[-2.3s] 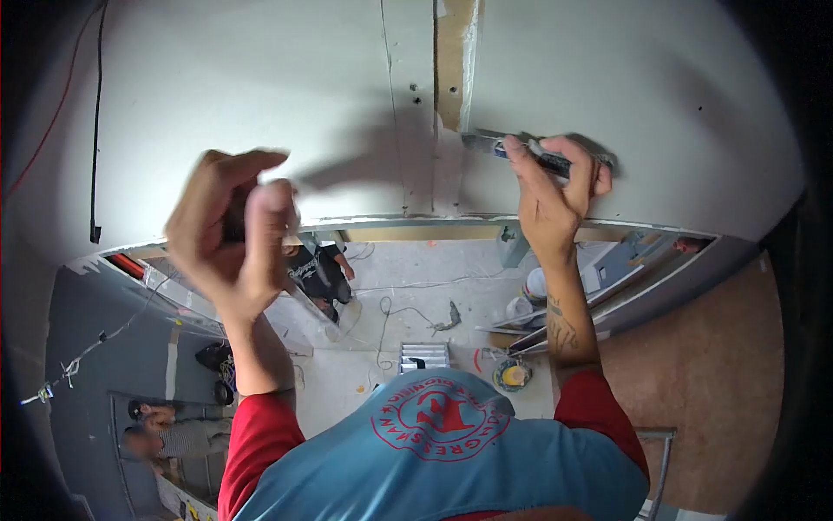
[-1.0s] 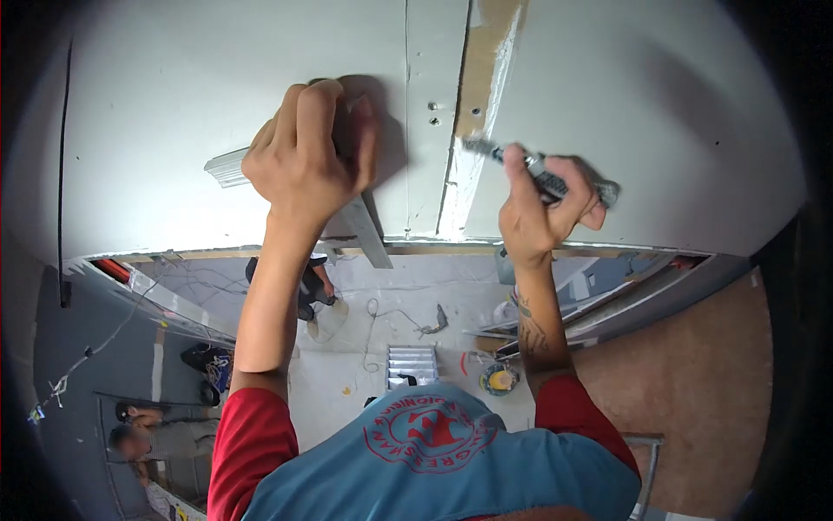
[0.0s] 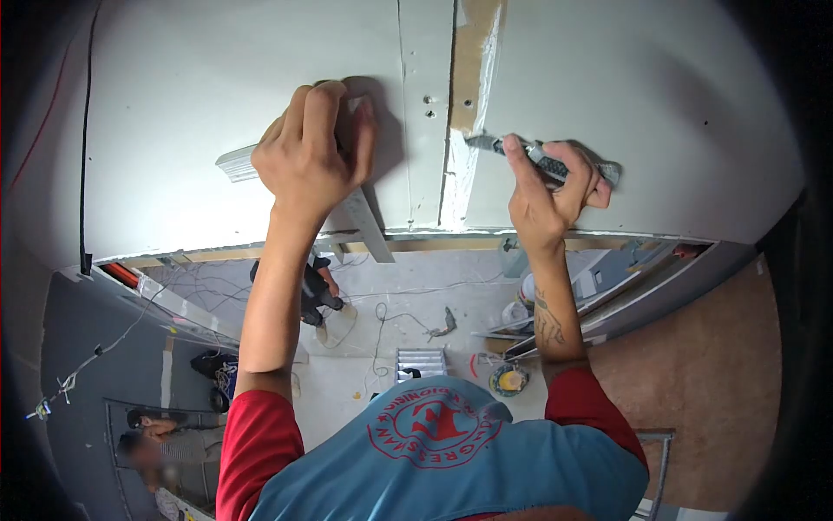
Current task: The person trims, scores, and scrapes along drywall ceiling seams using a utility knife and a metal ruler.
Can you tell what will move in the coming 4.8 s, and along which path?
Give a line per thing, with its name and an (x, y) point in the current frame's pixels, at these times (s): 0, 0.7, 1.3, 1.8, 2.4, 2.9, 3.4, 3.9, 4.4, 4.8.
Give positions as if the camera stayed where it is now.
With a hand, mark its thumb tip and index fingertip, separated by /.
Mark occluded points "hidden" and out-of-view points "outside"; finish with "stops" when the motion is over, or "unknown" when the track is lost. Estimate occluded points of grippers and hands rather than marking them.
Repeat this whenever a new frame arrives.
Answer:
utility knife: (547, 160) (548, 160) (542, 150) (549, 153) (546, 158) (549, 132) (549, 157) (542, 152) (554, 104) (548, 158)
L-shaped metal square ruler: (351, 199) (357, 200) (361, 198) (362, 193) (365, 190) (375, 189) (366, 194) stops
right hand: (521, 157)/(507, 137) (523, 166)/(504, 143) (513, 144)/(502, 122) (524, 159)/(510, 139) (522, 162)/(508, 140) (516, 128)/(514, 109) (528, 162)/(513, 139) (512, 153)/(498, 130) (534, 108)/(529, 79) (529, 165)/(512, 138)

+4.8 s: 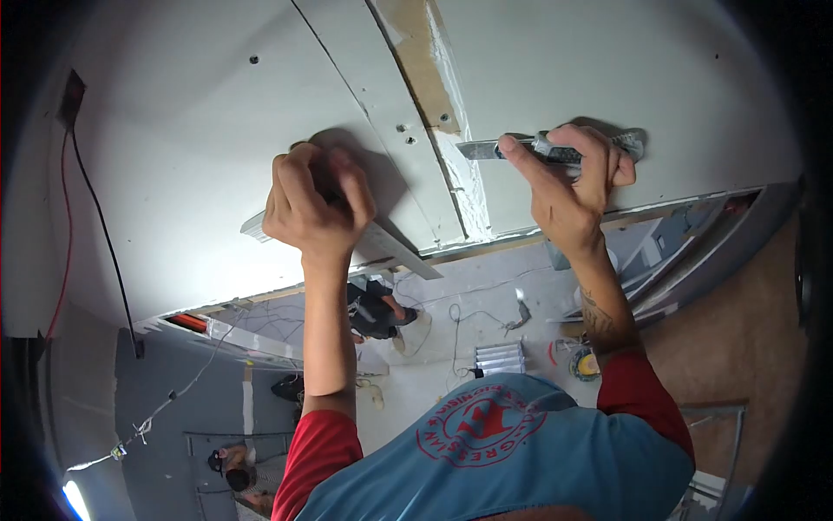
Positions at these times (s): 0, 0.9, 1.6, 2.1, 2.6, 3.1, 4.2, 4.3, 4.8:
utility knife: (552, 148) (551, 126) (592, 150) (541, 133) (536, 47) (534, 127) (553, 128) (554, 128) (547, 120)
L-shaped metal square ruler: (371, 231) (376, 234) (428, 233) (363, 294) (355, 240) (351, 230) stops
left hand: (329, 146)/(318, 149) (345, 142)/(325, 148) (373, 111)/(366, 108) (343, 177)/(246, 148) (283, 142)/(222, 126) stops
right hand: (536, 160)/(505, 138) (517, 134)/(490, 115) (578, 162)/(563, 133) (517, 143)/(479, 132) (508, 59)/(486, 33) (511, 135)/(472, 118) (537, 140)/(502, 122) (536, 139)/(501, 120) (530, 133)/(490, 119)

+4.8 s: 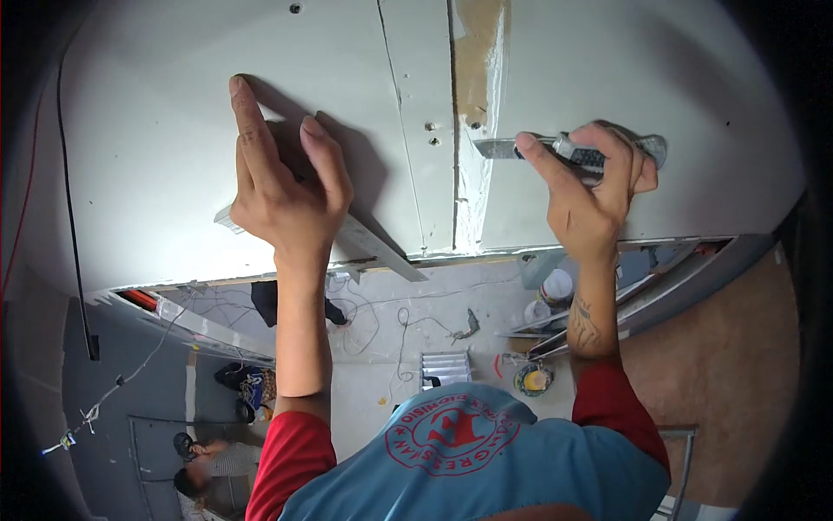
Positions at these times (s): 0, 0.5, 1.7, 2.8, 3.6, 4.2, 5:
utility knife: (571, 151) (595, 120) (573, 140) (594, 169) (579, 150) (550, 147) (553, 134)
L-shaped metal square ruler: (353, 231) (354, 230) (359, 225) (471, 258) (445, 292) (352, 267) (349, 255)
left hand: (301, 117)/(235, 78) (306, 120)/(239, 81) (314, 116)/(237, 79) (479, 115)/(468, 119) (453, 165)/(437, 155) (330, 146)/(243, 125) (330, 145)/(236, 129)
right hand: (549, 159)/(519, 138) (568, 119)/(562, 93) (544, 142)/(525, 118) (600, 166)/(605, 153) (539, 141)/(575, 127) (514, 149)/(525, 120) (528, 131)/(525, 109)

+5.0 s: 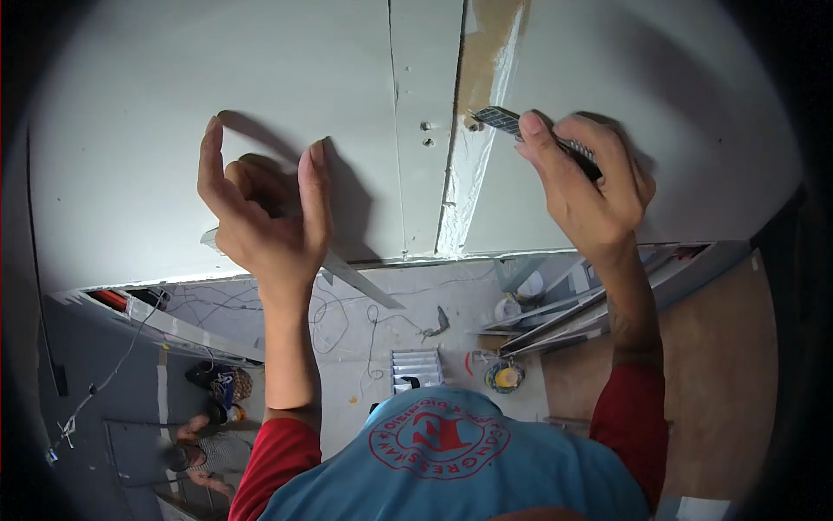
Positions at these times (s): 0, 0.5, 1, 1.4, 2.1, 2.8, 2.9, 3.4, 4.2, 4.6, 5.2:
utility knife: (556, 143) (565, 145) (639, 221) (502, 375) (580, 193) (550, 156) (564, 166) (556, 158) stops
L-shaped metal square ruler: (332, 263) (340, 287) (429, 268) (438, 293) (339, 307) (343, 265) (345, 264) stops
left hand: (314, 141)/(212, 119) (342, 148)/(255, 110) (475, 134)/(475, 123) (460, 160)/(453, 147) (327, 162)/(284, 140) (309, 161)/(260, 138) (306, 162)/(261, 138) stops
right hand: (528, 137)/(531, 115) (554, 143)/(524, 123) (630, 209)/(628, 207) (520, 344)/(505, 344) (567, 193)/(563, 166) (535, 164)/(528, 138) (547, 164)/(564, 137) (542, 170)/(534, 140) (528, 165)/(532, 143) (525, 156)/(528, 132) (529, 164)/(528, 132)

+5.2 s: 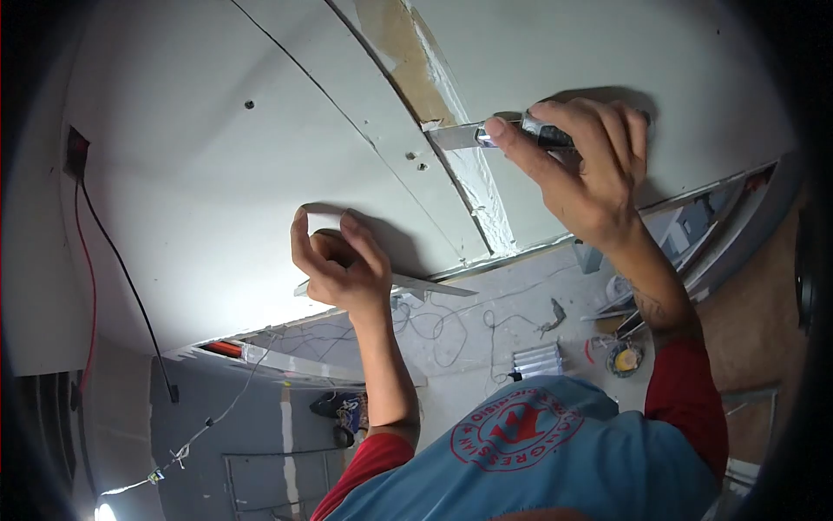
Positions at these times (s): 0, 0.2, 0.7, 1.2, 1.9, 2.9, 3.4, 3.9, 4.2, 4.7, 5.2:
utility knife: (536, 132) (536, 126) (585, 8) (555, 119) (539, 83) (546, 107) (539, 83) outside (594, 54) (541, 107) (531, 93)
L-shaped metal square ruler: (397, 281) (396, 281) (397, 282) (401, 291) (398, 288) (394, 290) (399, 287) (458, 274) (477, 258) (408, 302) (409, 286)
left hand: (338, 215)/(294, 209) (336, 213)/(294, 208) (339, 212)/(294, 207) (346, 206)/(298, 207) (348, 205)/(292, 208) (344, 207)/(294, 209) (345, 206)/(292, 209) (464, 128)/(408, 148) (437, 107)/(421, 126) (338, 193)/(342, 204) (351, 190)/(335, 210)
right hand: (523, 148)/(496, 122) (521, 143)/(495, 116) outside (545, 132)/(509, 115) (529, 90)/(493, 79) (535, 111)/(500, 101) (522, 80)/(478, 73) outside (577, 64)/(566, 34) (536, 118)/(493, 108) (517, 100)/(470, 93)

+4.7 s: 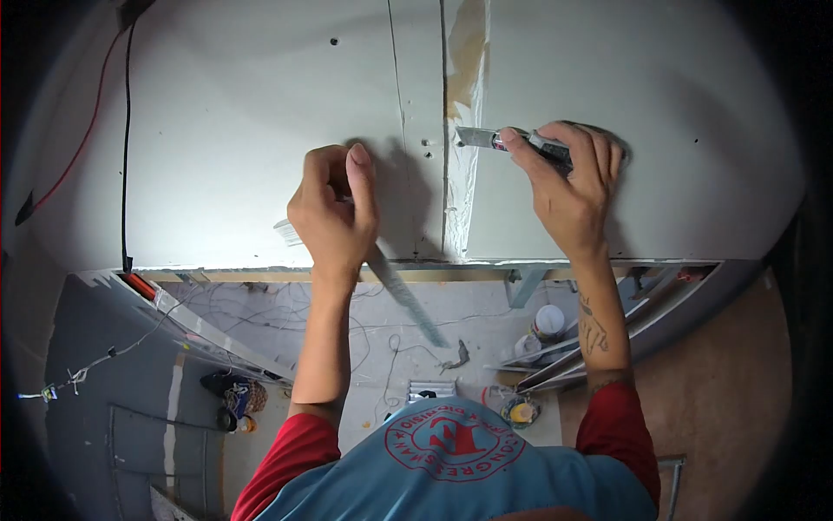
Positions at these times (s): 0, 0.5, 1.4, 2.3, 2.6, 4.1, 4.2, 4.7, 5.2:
utility knife: (539, 146) (536, 133) (527, 164) (527, 132) (528, 129) (538, 144) (546, 126) (538, 136) (556, 55)
L-shaped metal square ruler: (377, 262) (380, 250) (377, 253) (381, 247) (384, 245) (377, 255) stops
left hand: (357, 146)/(353, 158) (363, 151)/(341, 162) (354, 153)/(341, 165) (363, 152)/(345, 168) (360, 149)/(344, 165) (366, 158)/(343, 168) (369, 160)/(343, 166) (362, 156)/(343, 169) (361, 157)/(342, 170)
right hand: (530, 153)/(507, 132) (522, 135)/(496, 116) (514, 173)/(491, 150) (515, 133)/(494, 105) (512, 134)/(495, 104) (526, 146)/(506, 122) (531, 132)/(515, 107) (531, 144)/(509, 119) (543, 71)/(533, 44)

